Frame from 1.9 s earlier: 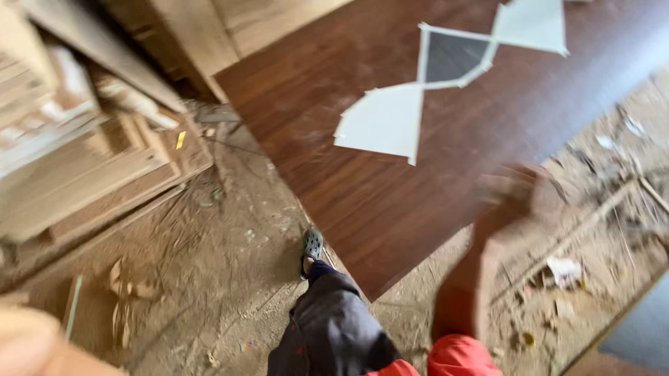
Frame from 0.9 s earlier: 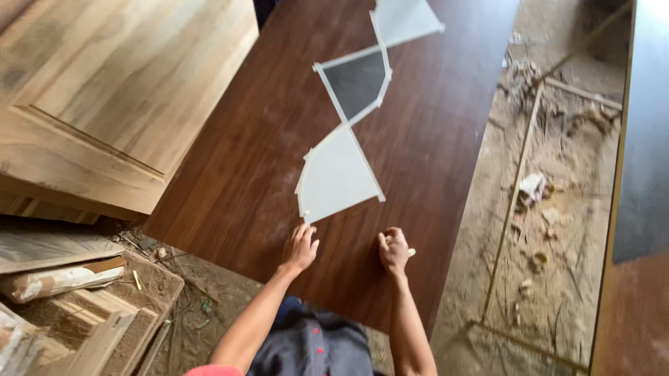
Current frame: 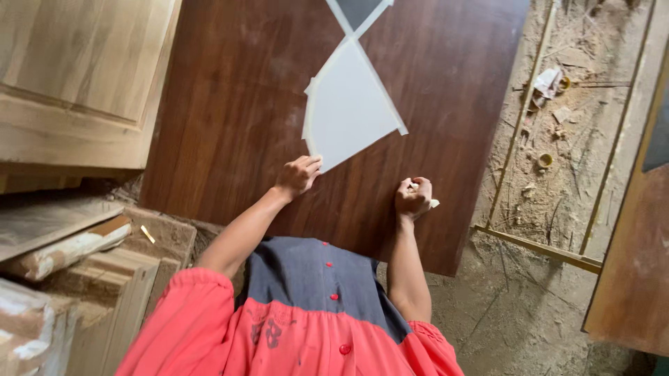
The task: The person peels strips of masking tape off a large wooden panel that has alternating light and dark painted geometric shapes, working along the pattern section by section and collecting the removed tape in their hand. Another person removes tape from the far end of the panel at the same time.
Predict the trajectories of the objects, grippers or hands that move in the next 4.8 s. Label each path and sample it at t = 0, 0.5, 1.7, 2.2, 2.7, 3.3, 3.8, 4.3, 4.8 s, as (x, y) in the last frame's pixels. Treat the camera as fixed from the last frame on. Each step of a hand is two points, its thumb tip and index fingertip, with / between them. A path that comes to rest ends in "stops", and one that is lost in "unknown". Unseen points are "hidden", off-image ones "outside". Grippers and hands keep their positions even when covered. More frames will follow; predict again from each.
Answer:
crumpled wad of masking tape: (420, 193) (422, 197) (424, 201) (427, 206) (430, 209) (362, 163) (353, 144) (353, 146) (350, 134)
strip of masking tape: (311, 96) (311, 96) (311, 96) (311, 96) (311, 96) (312, 157) (302, 134) (307, 123) (296, 116)
left hand: (322, 171)/(324, 162) (321, 167)/(323, 167) (325, 166)/(322, 165) (324, 165)/(321, 164) (329, 163)/(326, 157) (325, 144)/(318, 145) (321, 156)/(313, 126) (311, 142)/(315, 130) (302, 138)/(311, 122)
right hand: (410, 175)/(417, 176) (415, 180)/(420, 180) (414, 184)/(418, 185) (416, 187)/(419, 190) (421, 186)/(427, 188) (318, 165)/(326, 147) (303, 136)/(311, 137) (308, 148)/(317, 140) (306, 151)/(312, 137)

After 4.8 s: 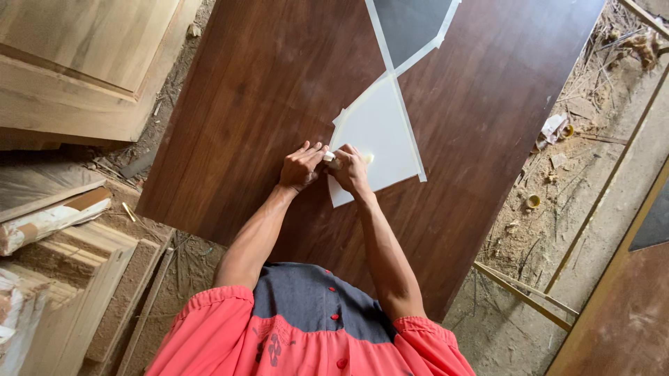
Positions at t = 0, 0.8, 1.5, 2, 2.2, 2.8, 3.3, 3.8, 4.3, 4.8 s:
crumpled wad of masking tape: (368, 158) (366, 148) (365, 144) (364, 143) (364, 144) (366, 142) (366, 143) (366, 148) (365, 148) (346, 134)
strip of masking tape: (329, 155) (330, 147) (328, 141) (327, 140) (329, 139) (329, 136) (329, 136) (331, 139) (334, 131) (332, 137)
left hand: (319, 155)/(331, 141) (324, 159)/(324, 152) (316, 153)/(320, 154) (318, 151)/(320, 153) (322, 154)/(322, 153) (323, 151)/(323, 148) (326, 153)/(323, 146) (320, 142)/(322, 143) (331, 148)/(329, 130) (328, 152)/(308, 111)
right hand: (320, 167)/(329, 154) (321, 150)/(330, 148) (318, 147)/(333, 143) (318, 147)/(331, 145) (317, 145)/(332, 145) (321, 143)/(327, 139) (320, 140)/(328, 137) (320, 140)/(328, 135) (319, 128)/(322, 128) (327, 125)/(329, 126)

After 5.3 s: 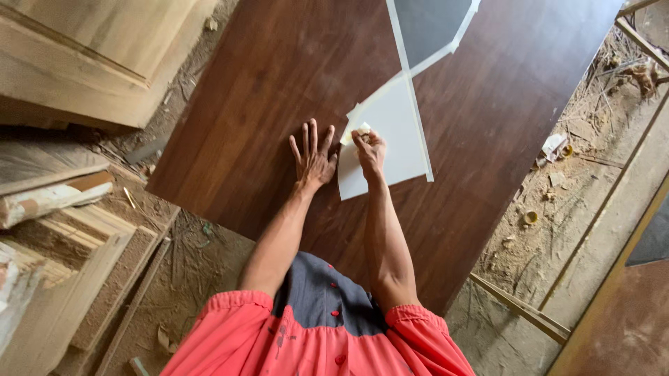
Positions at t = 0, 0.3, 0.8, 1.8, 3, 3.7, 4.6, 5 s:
crumpled wad of masking tape: (363, 131) (368, 134) (369, 134) (394, 139) (396, 125) stops
strip of masking tape: (348, 135) (351, 137) (351, 136) (361, 120) (365, 116) (361, 113) (366, 111) (364, 107)
left hand: (343, 151)/(335, 111) (340, 139)/(336, 105) (341, 144)/(338, 106) (359, 116)/(354, 112) (359, 110)/(360, 110) (363, 101)/(360, 101) (370, 116)/(373, 106) (366, 105)/(370, 99)
right hand: (349, 119)/(349, 119) (355, 117)/(355, 121) (358, 117)/(355, 125) (346, 140)/(361, 123) (346, 136)/(363, 107) (356, 116)/(361, 111) (360, 112)/(368, 114) (355, 122)/(364, 108)

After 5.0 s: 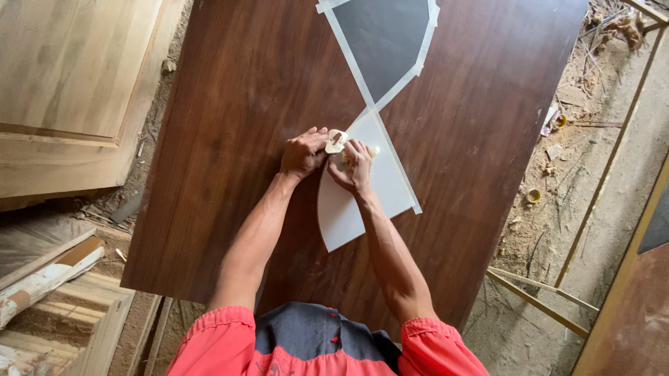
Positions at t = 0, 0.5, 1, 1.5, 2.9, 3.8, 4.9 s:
crumpled wad of masking tape: (373, 150) (370, 141) (385, 132) (381, 153) (385, 149) stops
strip of masking tape: (336, 141) (332, 138) (349, 138) (349, 144) (352, 139) stops
left hand: (337, 140)/(339, 132) (333, 146)/(331, 121) (320, 157)/(283, 118) (322, 158)/(283, 116) (317, 152)/(319, 155) (313, 155)/(322, 148) (326, 149)/(324, 144)
right hand: (329, 158)/(335, 142) (333, 139)/(335, 134) (371, 116)/(371, 117) (363, 141)/(389, 125) (367, 136)/(392, 127) (364, 137)/(385, 132) (366, 140)/(385, 134)

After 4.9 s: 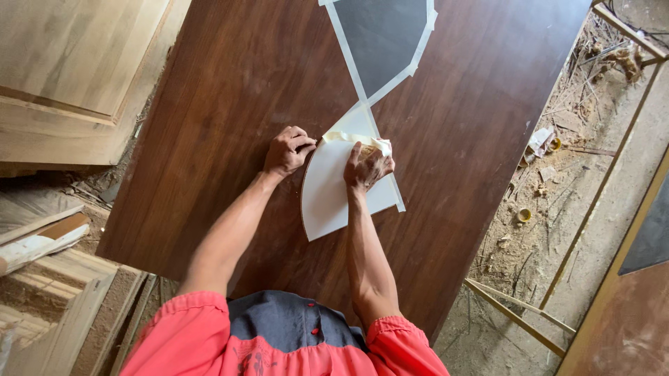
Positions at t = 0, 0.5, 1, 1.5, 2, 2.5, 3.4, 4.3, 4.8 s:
crumpled wad of masking tape: (375, 148) (378, 149) (377, 148) (377, 148) (378, 148) (380, 149) (377, 166) (356, 130) (361, 128)
left hand: (318, 144)/(316, 139) (319, 123)/(319, 121) (314, 145)/(316, 111) (320, 136)/(316, 98) (322, 138)/(317, 98) (321, 133)/(315, 97) (334, 143)/(340, 124) (340, 129)/(344, 121) (345, 132)/(353, 114)
right hand: (358, 139)/(377, 136) (360, 140)/(380, 136) (360, 140)/(380, 137) (360, 138)/(380, 134) (361, 138)/(379, 135) (360, 139)/(382, 136) (335, 135)/(342, 134) (336, 143)/(342, 129) (343, 129)/(348, 129)

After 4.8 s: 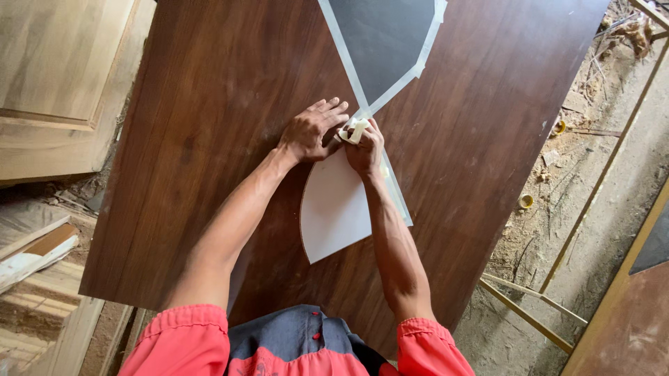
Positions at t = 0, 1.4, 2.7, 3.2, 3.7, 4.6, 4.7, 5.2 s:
crumpled wad of masking tape: (359, 129) (370, 129) (372, 127) (375, 125) (381, 133) (382, 137) (376, 151) (366, 218)
strip of masking tape: (351, 132) (360, 131) (361, 129) (364, 127) (370, 134) (370, 140) (364, 153) (370, 182)
left hand: (341, 135)/(349, 115) (348, 133)/(356, 115) (358, 121)/(356, 100) (361, 120)/(358, 101) (371, 122)/(366, 88) (364, 102)/(365, 79) (362, 91)/(364, 70) (343, 177)/(342, 141)
right hand: (339, 131)/(344, 130) (349, 123)/(356, 126) (354, 123)/(356, 120) (370, 117)/(371, 113) (381, 124)/(380, 121) (376, 137)/(375, 126) (370, 149)/(370, 140) (358, 214)/(359, 213)

